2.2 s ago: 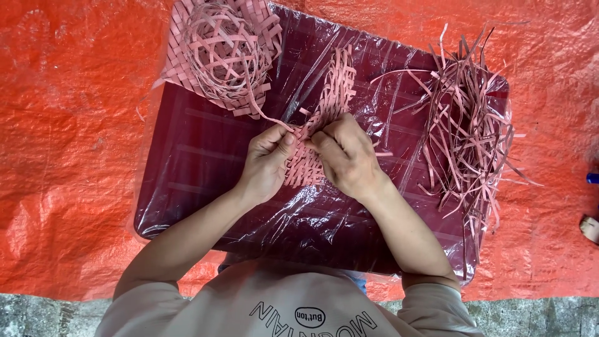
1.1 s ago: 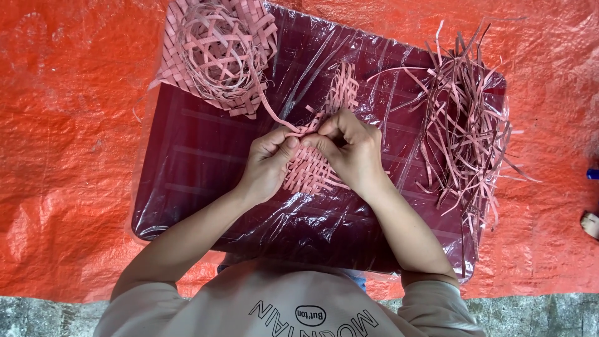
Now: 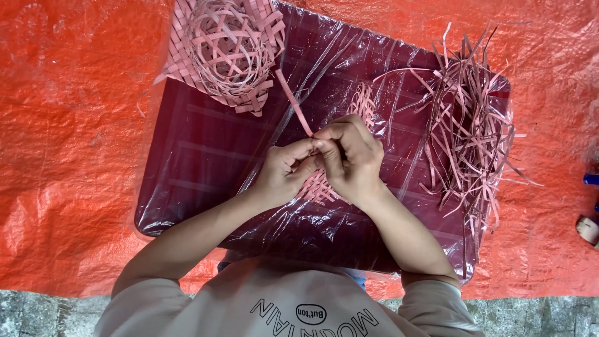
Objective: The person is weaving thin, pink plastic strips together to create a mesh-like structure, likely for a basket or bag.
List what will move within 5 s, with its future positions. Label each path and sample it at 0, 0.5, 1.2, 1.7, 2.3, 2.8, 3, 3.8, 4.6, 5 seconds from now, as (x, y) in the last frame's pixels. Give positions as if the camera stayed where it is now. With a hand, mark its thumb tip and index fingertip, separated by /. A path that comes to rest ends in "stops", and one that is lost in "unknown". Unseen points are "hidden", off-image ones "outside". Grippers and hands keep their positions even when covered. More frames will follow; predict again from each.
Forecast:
pink woven mesh panel: (337, 150) (301, 109) (295, 101) (303, 107) (298, 97) (306, 100) (299, 95) (305, 142) (309, 139) (305, 130)
left hand: (322, 160)/(328, 153) (280, 117)/(275, 116) (269, 106)/(264, 122) (274, 112)/(275, 121) (269, 130)/(268, 133) (277, 128)/(272, 145) (275, 129)/(264, 146) (291, 140)/(300, 132) (307, 136)/(310, 125) (294, 111)/(298, 126)
right hand: (317, 136)/(318, 139) (360, 128)/(365, 118) (363, 132)/(363, 133) (382, 162)/(385, 162) (515, 150)/(425, 116) (352, 196)/(341, 151) (338, 165)/(335, 149) (333, 181)/(329, 162) (330, 139)/(324, 146) (333, 127)/(319, 133)

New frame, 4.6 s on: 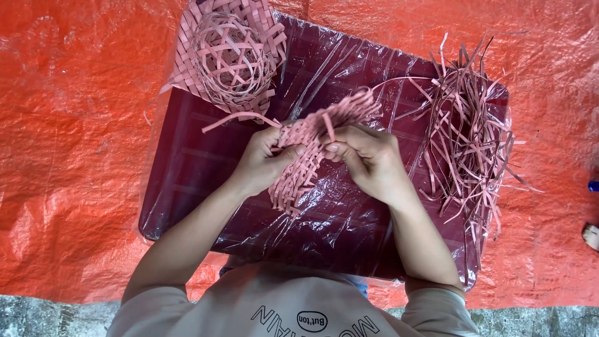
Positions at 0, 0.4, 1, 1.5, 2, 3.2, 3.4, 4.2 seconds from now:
pink woven mesh panel: (310, 145) (306, 137) (301, 137) (296, 127) (299, 130) stops
left hand: (308, 143)/(311, 132) (295, 119)/(299, 133) (292, 121)/(292, 136) (277, 111)/(282, 120) (282, 122)/(286, 125) (290, 125)/(291, 141) (284, 119)/(288, 131) (287, 116)/(292, 138)
right hand: (330, 146)/(324, 152) (333, 133)/(320, 140) (334, 133)/(326, 140) (330, 135)/(325, 136) (318, 136)/(324, 144) (308, 136)/(316, 142) (307, 141)/(317, 141) (312, 129)/(323, 132)

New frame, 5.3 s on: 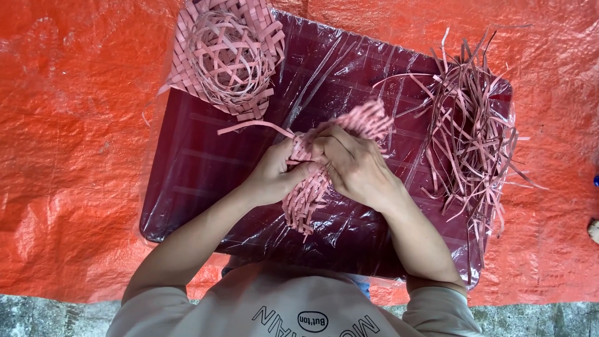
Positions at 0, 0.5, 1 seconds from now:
right hand: (315, 153)/(315, 151) (324, 151)/(323, 134) (300, 155)/(300, 142)

